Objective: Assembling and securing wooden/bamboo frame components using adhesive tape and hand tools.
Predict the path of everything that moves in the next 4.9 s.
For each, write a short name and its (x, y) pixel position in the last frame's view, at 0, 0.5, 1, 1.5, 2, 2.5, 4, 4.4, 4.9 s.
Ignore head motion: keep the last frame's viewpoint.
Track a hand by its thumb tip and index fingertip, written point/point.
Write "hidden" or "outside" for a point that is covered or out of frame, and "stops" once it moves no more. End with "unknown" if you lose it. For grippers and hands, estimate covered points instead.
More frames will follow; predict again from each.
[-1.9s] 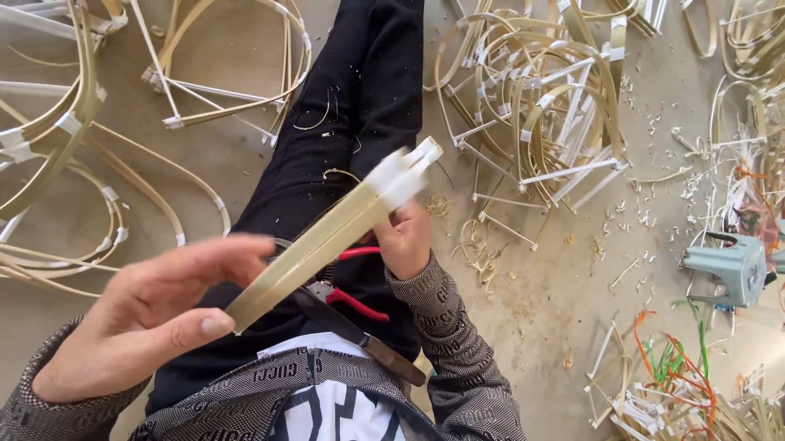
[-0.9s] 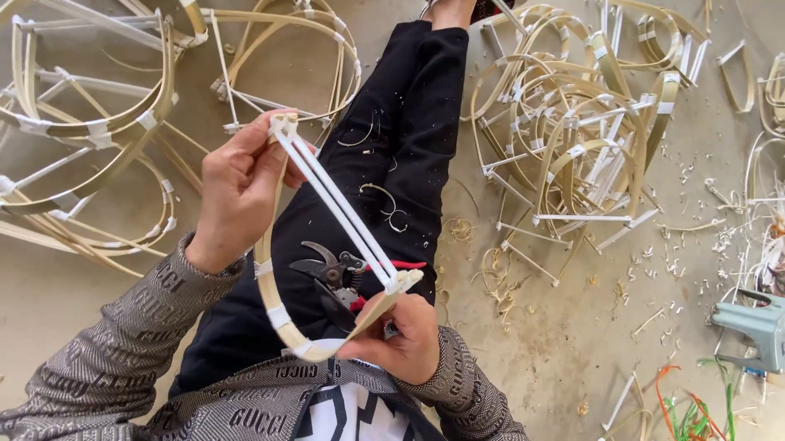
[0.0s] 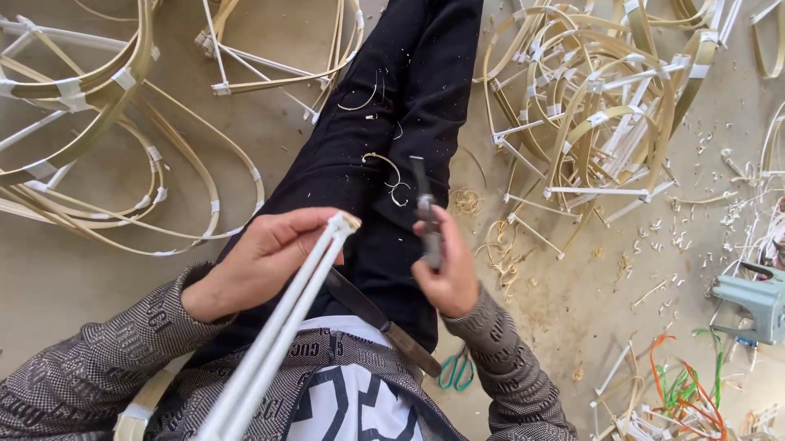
U-shaped bamboo frame with white crossbars: (239, 355) (300, 352) (304, 352) (299, 361) (294, 361) (297, 361) (340, 225) (334, 325) (320, 331)
red-handled pruning shears: (428, 227) (499, 244) (400, 263) (391, 268) (390, 273) (386, 262) (470, 219) (438, 207) (586, 247)
left hand: (325, 235)/(351, 218) (343, 257)/(363, 242) (340, 247)/(359, 227) (339, 254)/(357, 234) (339, 260)/(359, 241) (337, 256)/(356, 239) (294, 164)/(320, 103) (372, 255)/(406, 219) (381, 225)/(402, 202)
right hand: (423, 259)/(428, 204) (461, 239)/(482, 205) (395, 283)/(404, 230) (387, 294)/(395, 234) (383, 300)/(392, 237) (375, 267)/(382, 245) (429, 248)/(417, 204) (393, 240)/(390, 199) (513, 236)/(555, 199)

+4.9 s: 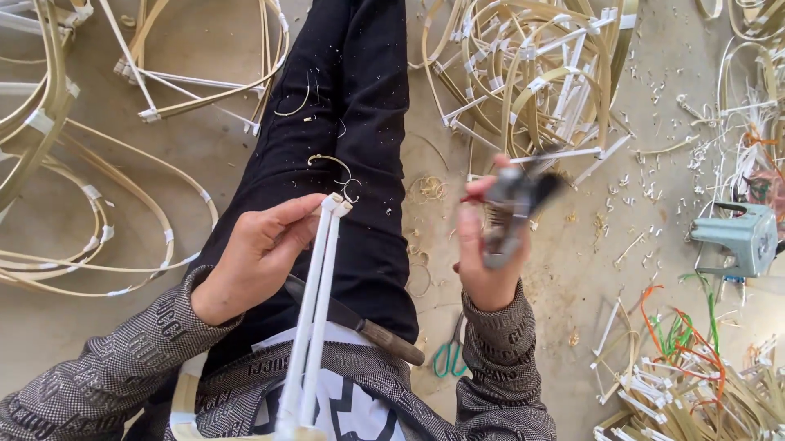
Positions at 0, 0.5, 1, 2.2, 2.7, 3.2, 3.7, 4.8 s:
U-shaped bamboo frame with white crossbars: (276, 343) (211, 225) (237, 115) (181, 107) (218, 73) (162, 77) (231, 208) (560, 19)
U-shaped bamboo frame with white crossbars: (199, 55) (199, 55) (199, 55) (199, 55) hidden hidden hidden (163, 185)
red-handled pruning shears: (509, 208) (344, 196) (332, 201) (332, 201) (332, 201) (332, 201) (332, 201) (324, 197)
knife with wooden handle: (358, 322) (358, 322) (358, 322) (324, 300) (340, 273) (336, 200) (346, 288) (346, 288)
left hand: (320, 226)/(337, 200) (152, 98)/(188, 90) (213, 154)/(207, 79) (217, 176)/(185, 88) (268, 207)/(262, 184) (206, 202)/(195, 169) (5, 197)/(48, 131) (150, 95)/(165, 88)
right hand: (452, 211)/(483, 166) (344, 239)/(364, 159) (315, 210)/(315, 172) (327, 313)/(317, 260) (347, 254)/(309, 189) (336, 216)/(338, 168) (368, 236)/(359, 218) (348, 229)/(355, 178)

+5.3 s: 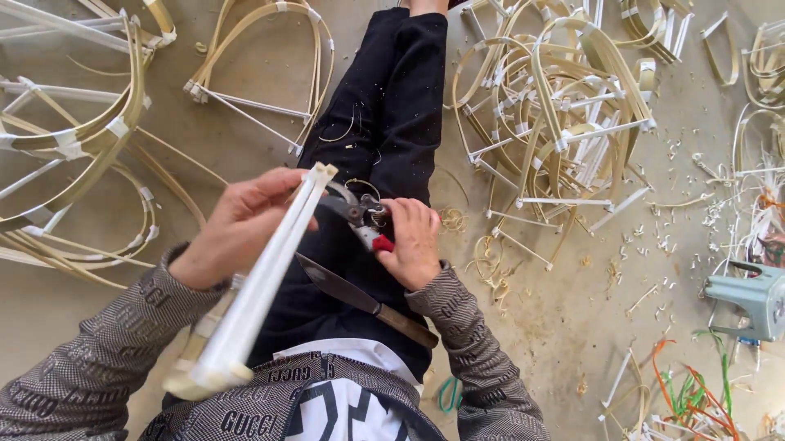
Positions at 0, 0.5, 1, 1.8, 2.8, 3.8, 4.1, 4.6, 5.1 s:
U-shaped bamboo frame with white crossbars: (245, 294) (263, 354) (284, 358) (276, 362) (289, 232) (272, 249) (289, 218) (333, 166) (336, 250)
red-handled pruning shears: (365, 218) (496, 244) (392, 259) (375, 268) (442, 240) (382, 223) (374, 231) stops
left hand: (296, 208)/(316, 173) (320, 241)/(343, 231) (330, 244)/(349, 225) (325, 258)/(345, 238) (237, 165)/(248, 128) (300, 160)/(310, 140) (257, 121)/(261, 101) (230, 151)/(241, 108) (236, 253)/(268, 262)
right hand: (379, 244)/(385, 200) (454, 244)/(472, 215) (392, 274)/(399, 230) (374, 294)/(381, 239) (410, 263)/(410, 225) (367, 254)/(397, 193) (371, 289)/(372, 220) (409, 253)/(411, 213) (455, 205)/(451, 177)

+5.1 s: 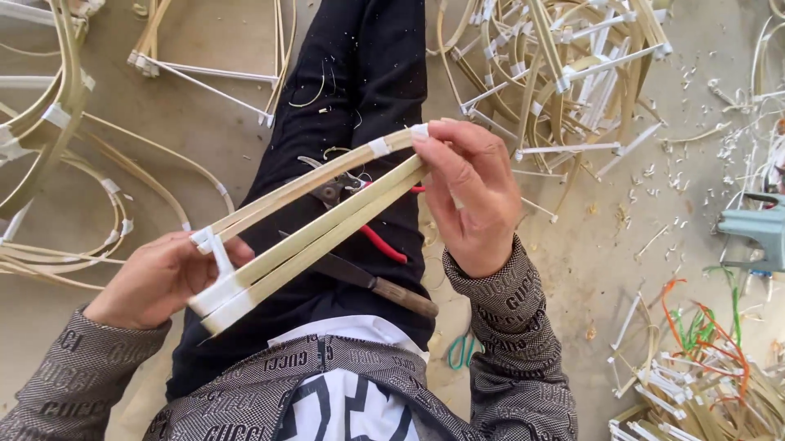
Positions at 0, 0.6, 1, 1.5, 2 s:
U-shaped bamboo frame with white crossbars: (307, 227) (298, 272) (290, 268) (318, 281) (308, 277)
knife with wooden handle: (365, 279) (365, 279) (340, 271) (376, 323) (364, 323)
left hand: (206, 236)/(244, 241) (267, 260)/(286, 243) (240, 258)/(260, 241) (260, 267)/(280, 237) (258, 263)/(277, 237)
right hand: (436, 164)/(426, 131) (395, 197)/(391, 159) (321, 273)/(320, 242) (324, 274)/(308, 238) (315, 262)/(306, 243)

